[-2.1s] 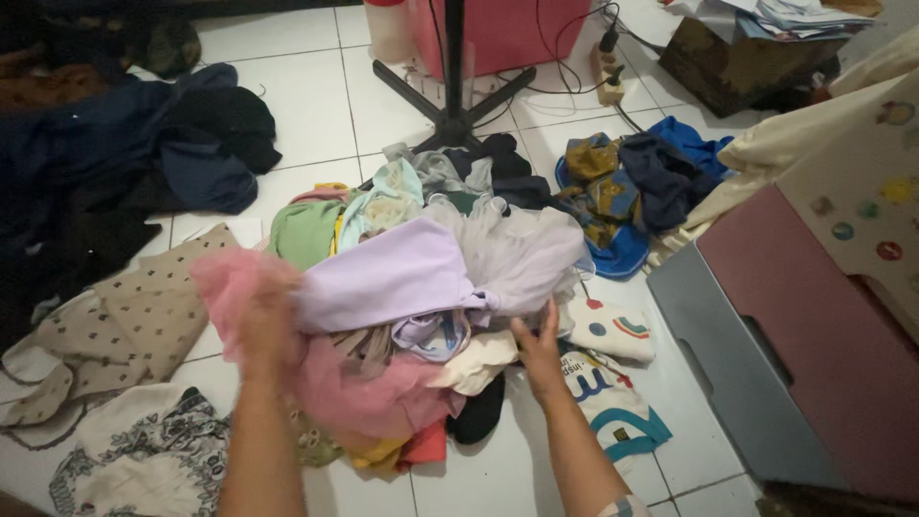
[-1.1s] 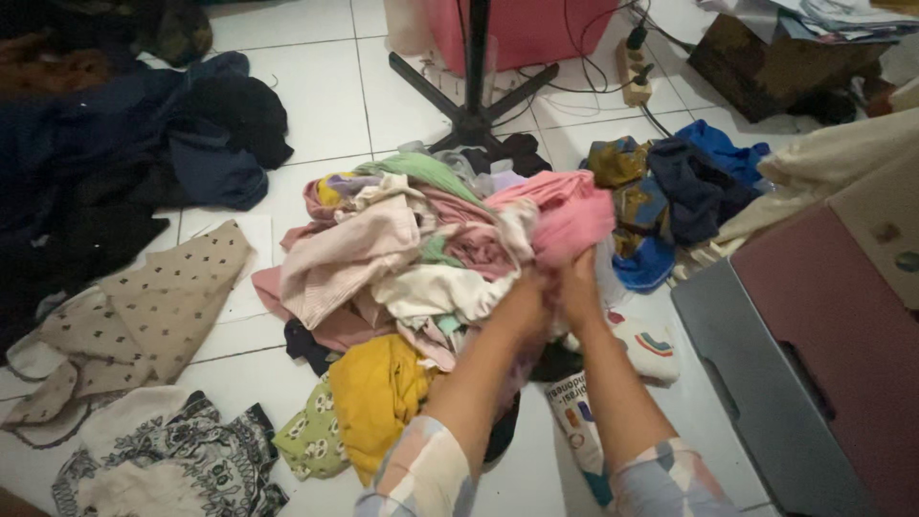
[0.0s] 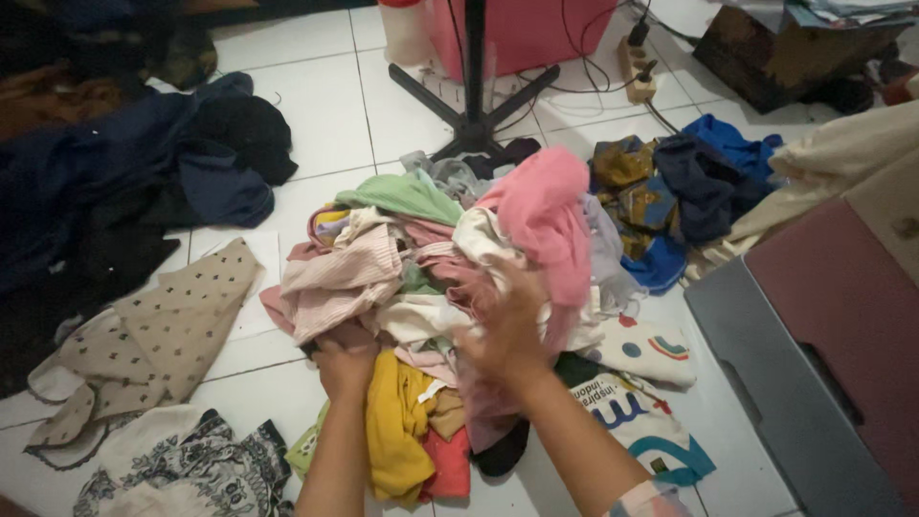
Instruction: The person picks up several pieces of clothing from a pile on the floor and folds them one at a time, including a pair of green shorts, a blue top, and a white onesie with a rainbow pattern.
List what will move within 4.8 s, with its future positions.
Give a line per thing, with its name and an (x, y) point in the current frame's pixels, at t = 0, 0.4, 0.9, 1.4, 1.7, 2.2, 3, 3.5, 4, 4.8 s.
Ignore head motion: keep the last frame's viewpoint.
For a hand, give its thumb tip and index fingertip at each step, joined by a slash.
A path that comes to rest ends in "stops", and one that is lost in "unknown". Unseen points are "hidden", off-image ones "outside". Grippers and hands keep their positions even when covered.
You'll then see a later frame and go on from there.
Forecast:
green panda-print shorts: (306, 445) (306, 445) (306, 445) (306, 445) (306, 445) (306, 445) (375, 336) (352, 335) (573, 469) outside
pink tulle skirt: (549, 223) (595, 211) stops
dusty pink garment: (294, 309) (297, 312) (333, 303) (471, 288) (457, 297) (462, 275) (447, 307) (407, 313) stops
pale pink striped garment: (342, 280) (355, 276) (419, 222) (434, 191) stops
mustard yellow garment: (398, 424) (398, 424) (398, 424) (475, 387) (432, 393) (367, 396) (338, 430) stops
white garment with green stripes: (467, 273) (506, 261) (588, 249) (644, 331) stops
left hand: (381, 340)/(313, 334) (366, 338)/(345, 332) (380, 330)/(343, 311) (604, 326)/(608, 299) (563, 366)/(577, 343) (449, 384)/(430, 362) (385, 348)/(354, 348) (353, 337)/(338, 341) (472, 361)/(468, 316) (605, 411)/(601, 378)
right hand: (472, 321)/(494, 276) (517, 286)/(512, 270) (570, 264)/(581, 239) (578, 282)/(591, 242) (530, 307)/(525, 275) (544, 240)/(557, 239) (498, 306)/(498, 280) (549, 363)/(551, 335) (622, 383)/(587, 349) outside/(658, 436)

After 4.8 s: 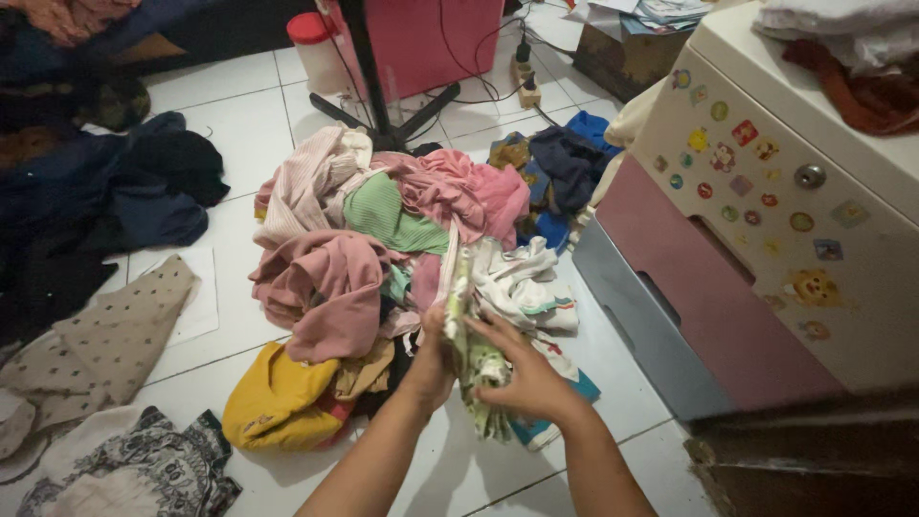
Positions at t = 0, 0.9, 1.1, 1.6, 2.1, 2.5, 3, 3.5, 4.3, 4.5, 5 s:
green panda-print shorts: (474, 352) (450, 294) (453, 300) (481, 335) (520, 334) (599, 384) (595, 349) (616, 346) (603, 360) stops
pink tulle skirt: (481, 198) (481, 198) (481, 198) (481, 198) (481, 198) (481, 198) (481, 198) (481, 198) (269, 250) (287, 250) (291, 240)
lavender tulle dress: hidden hidden hidden hidden hidden hidden hidden hidden (359, 231) (350, 243) (370, 212)
white garment with green stripes: (520, 284) (520, 284) (520, 284) (520, 284) (520, 284) (520, 284) (520, 284) (505, 267) (330, 312) (300, 328) (211, 310)
left hand: (438, 312)/(453, 301) (398, 302)/(427, 267) (400, 306)/(429, 268) (439, 332)/(447, 307) (506, 391)/(533, 333) (564, 366)/(553, 329) (576, 366)/(565, 329) (459, 304)/(473, 248) (280, 305)/(269, 295) (276, 308)/(258, 290) (166, 312)/(145, 304)
right hand: (479, 392)/(470, 319) (586, 359)/(499, 340) (544, 342)/(502, 329) (524, 339)/(505, 340) (542, 325)/(526, 316) (612, 370)/(604, 354) (611, 353)/(624, 323) (580, 351)/(582, 324) (396, 298)/(412, 262) (341, 343)/(344, 325) (385, 329)/(400, 302)

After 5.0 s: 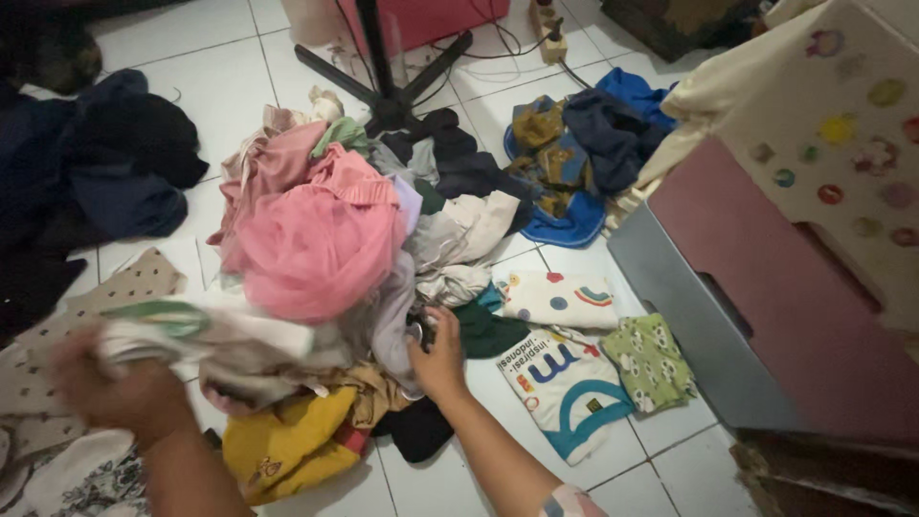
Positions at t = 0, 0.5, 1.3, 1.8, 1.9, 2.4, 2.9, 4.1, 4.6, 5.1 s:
teal shorts: (488, 299) (489, 298) (491, 296) (471, 284) (480, 273) (626, 280) (608, 352) (664, 359) (635, 412) (596, 427)
white garment with green stripes: (215, 337) (501, 348) (408, 338) (344, 344) (320, 354) (363, 384) stops
left hand: (161, 339)/(134, 332) (456, 316)/(461, 287) (459, 336)/(464, 301) (377, 310)/(374, 303) (393, 314)/(387, 311) (528, 326)/(530, 287) (495, 313)/(517, 302) (658, 410)/(615, 335) (586, 360)/(570, 352) (603, 439)/(595, 402)
right hand: (414, 339)/(430, 307) (478, 367)/(475, 332) (488, 302)/(503, 286) (491, 270)/(493, 273) (507, 256)/(507, 258) (771, 251)/(683, 233) (813, 285)/(797, 289) (674, 372)/(656, 346) (659, 379)/(665, 323) (647, 345)/(617, 345)

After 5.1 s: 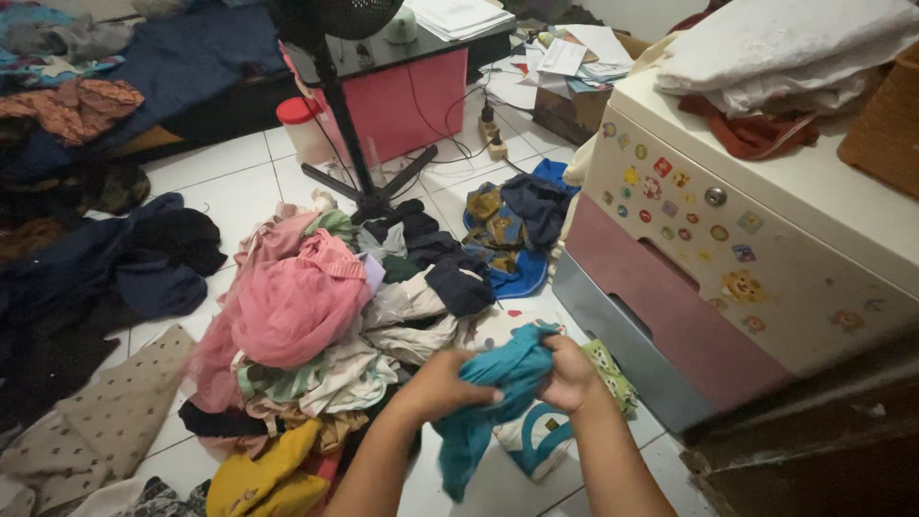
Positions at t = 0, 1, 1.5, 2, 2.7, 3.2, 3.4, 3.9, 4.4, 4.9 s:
teal shorts: (495, 391) (487, 388) (514, 386) (526, 371) (497, 330) (508, 348) (511, 356) (455, 350) (516, 347) (532, 349)
left hand: (492, 390)/(491, 371) (457, 342)/(470, 331) (469, 350)/(482, 364) (487, 386)/(492, 334) (481, 372)/(503, 306) (454, 361)/(462, 312) (460, 361)/(475, 341) (464, 340)/(465, 337) (532, 403)/(510, 370) (553, 400)/(549, 384)
right hand: (535, 336)/(513, 337) (493, 379)/(488, 365) (533, 351)/(512, 351) (571, 319)/(536, 304) (511, 353)/(482, 358) (540, 342)/(516, 336) (539, 343)/(507, 337) (501, 367)/(498, 374) (540, 349)/(519, 343) (534, 344)/(518, 345)

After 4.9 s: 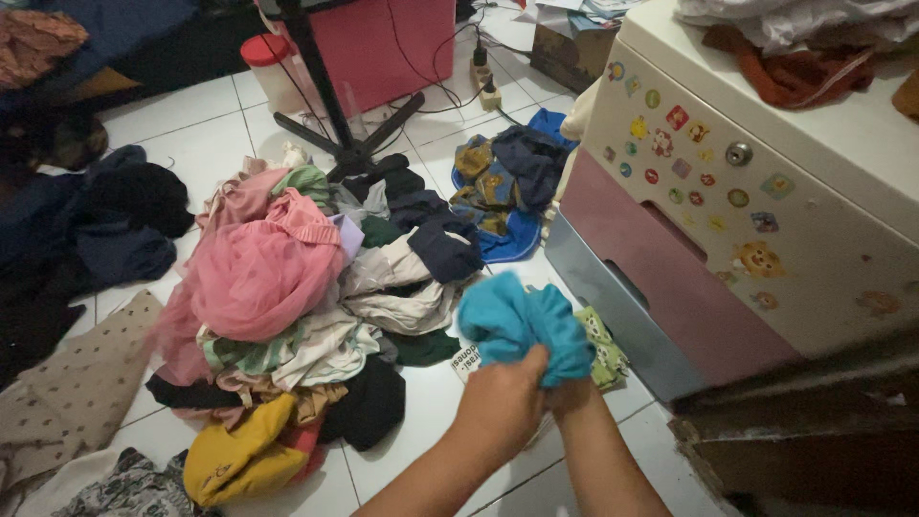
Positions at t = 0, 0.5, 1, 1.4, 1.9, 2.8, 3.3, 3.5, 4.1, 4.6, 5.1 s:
teal shorts: (524, 327) (544, 330) (498, 339) (413, 327) (508, 418) (447, 370) (474, 339) (468, 342) (456, 366) (489, 395) (481, 376)
left hand: (545, 388)/(541, 372) (546, 391)/(544, 364) (476, 300)/(476, 303) (394, 266)/(388, 252) (460, 383)/(460, 346) (393, 334)/(379, 328) (408, 321)/(402, 294) (399, 314)/(389, 297) (417, 323)/(408, 305) (415, 319)/(432, 302) (444, 308)/(435, 294)
right hand: (527, 319)/(511, 319) (537, 331)/(523, 330) (510, 349)/(486, 338) (538, 379)/(543, 342) (539, 391)/(534, 373) (506, 343)/(522, 341) (539, 330)/(559, 326) (541, 344)/(565, 352) (534, 359)/(515, 339) (489, 378)/(496, 357) (488, 338)/(502, 361)

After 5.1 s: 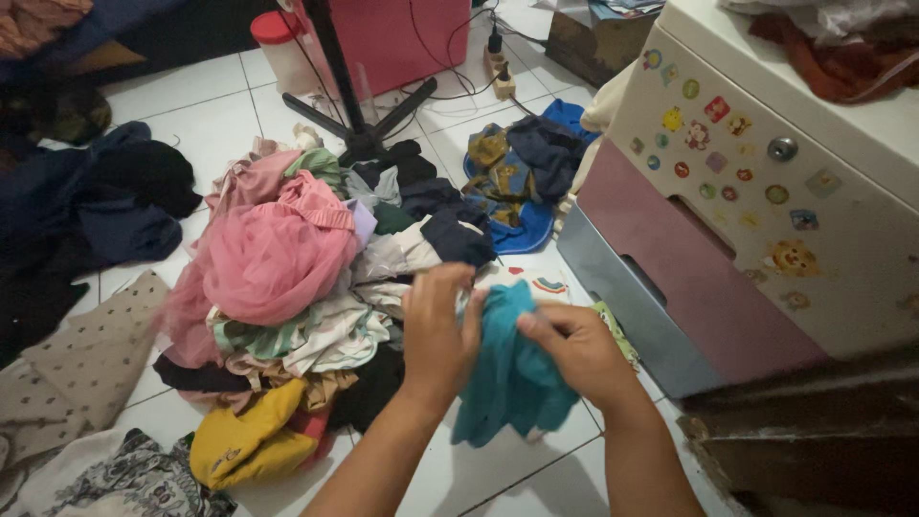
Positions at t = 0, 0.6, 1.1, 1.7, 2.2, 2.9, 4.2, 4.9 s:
teal shorts: (510, 366) (530, 339) (521, 331) (542, 311) (702, 299) (695, 345) (512, 380) (520, 369)
left hand: (475, 296)/(465, 281) (492, 326)/(516, 329) (469, 304)/(506, 296) (475, 262)/(478, 251) (606, 259)/(608, 251) (591, 321)/(581, 310) (458, 353)/(458, 358) (465, 355)/(442, 334)
right hand: (519, 328)/(531, 351) (536, 297)/(519, 292) (556, 290)/(534, 278) (622, 278)/(609, 270) (793, 298)/(819, 300) (805, 313)/(822, 299) (585, 353)/(594, 335) (589, 363)/(603, 332)

